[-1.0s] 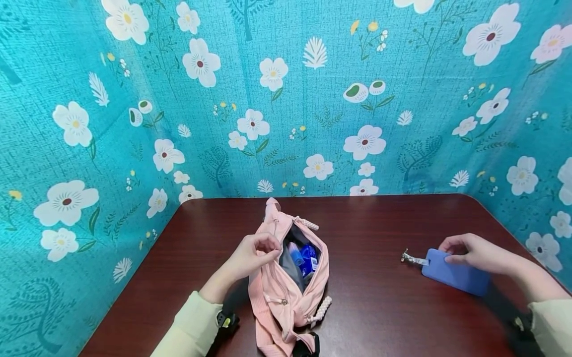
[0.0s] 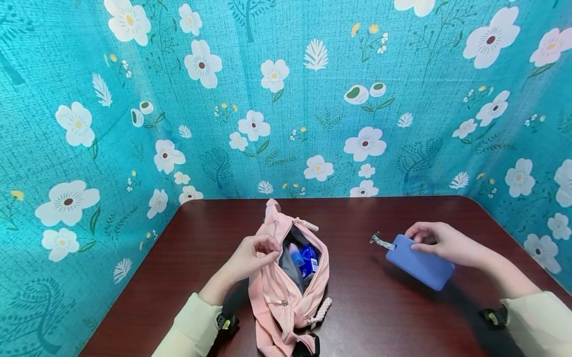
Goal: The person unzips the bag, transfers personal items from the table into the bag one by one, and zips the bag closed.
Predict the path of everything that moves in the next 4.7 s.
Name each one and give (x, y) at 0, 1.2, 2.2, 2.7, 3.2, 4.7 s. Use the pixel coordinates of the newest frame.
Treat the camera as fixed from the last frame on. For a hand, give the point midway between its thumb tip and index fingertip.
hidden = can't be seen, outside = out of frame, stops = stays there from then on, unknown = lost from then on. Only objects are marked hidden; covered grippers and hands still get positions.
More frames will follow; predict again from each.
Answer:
blue badge holder with metal clip: (420, 263) (373, 249) (339, 249) (325, 256) (316, 255) (299, 263)
right hand: (415, 245) (372, 228) (338, 229) (324, 234) (314, 235) (302, 246)

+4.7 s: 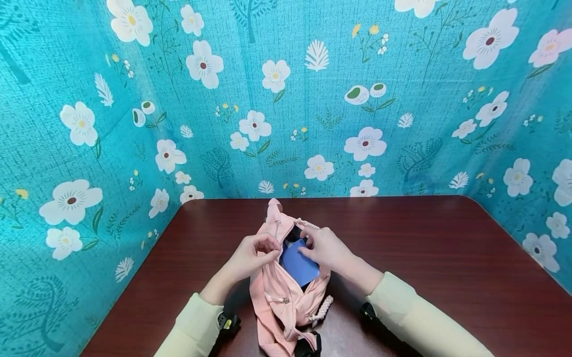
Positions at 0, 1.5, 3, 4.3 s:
right hand: (303, 245) (302, 244) (298, 217) (300, 221)

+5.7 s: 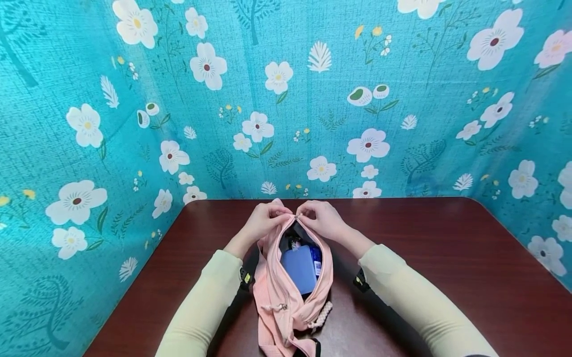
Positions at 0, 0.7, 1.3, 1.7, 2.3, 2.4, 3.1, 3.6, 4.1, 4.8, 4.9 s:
left hand: (296, 216) (296, 216) (295, 216) (293, 216) (293, 218) (293, 219) (292, 219) (292, 219) (293, 218) (287, 219) (286, 223)
right hand: (303, 217) (307, 231) (310, 253) (311, 277) (315, 311) (315, 311) (309, 310) (314, 251) (317, 229) (310, 236) (311, 236)

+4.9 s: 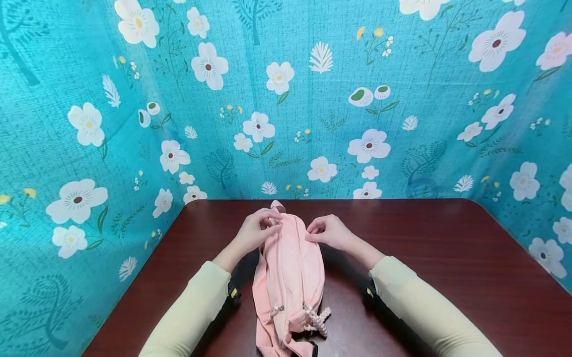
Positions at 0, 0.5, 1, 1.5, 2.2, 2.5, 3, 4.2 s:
pink zippered waist bag: (292, 272) (293, 272) (293, 271) (294, 271) (295, 271) (295, 271) (308, 262) (325, 258)
left hand: (286, 223) (300, 274) (308, 309) (307, 316) (307, 314) (305, 313) (297, 301) (286, 256)
right hand: (311, 237) (310, 237) (311, 237) (309, 226) (300, 222) (305, 224) (333, 227) (376, 251)

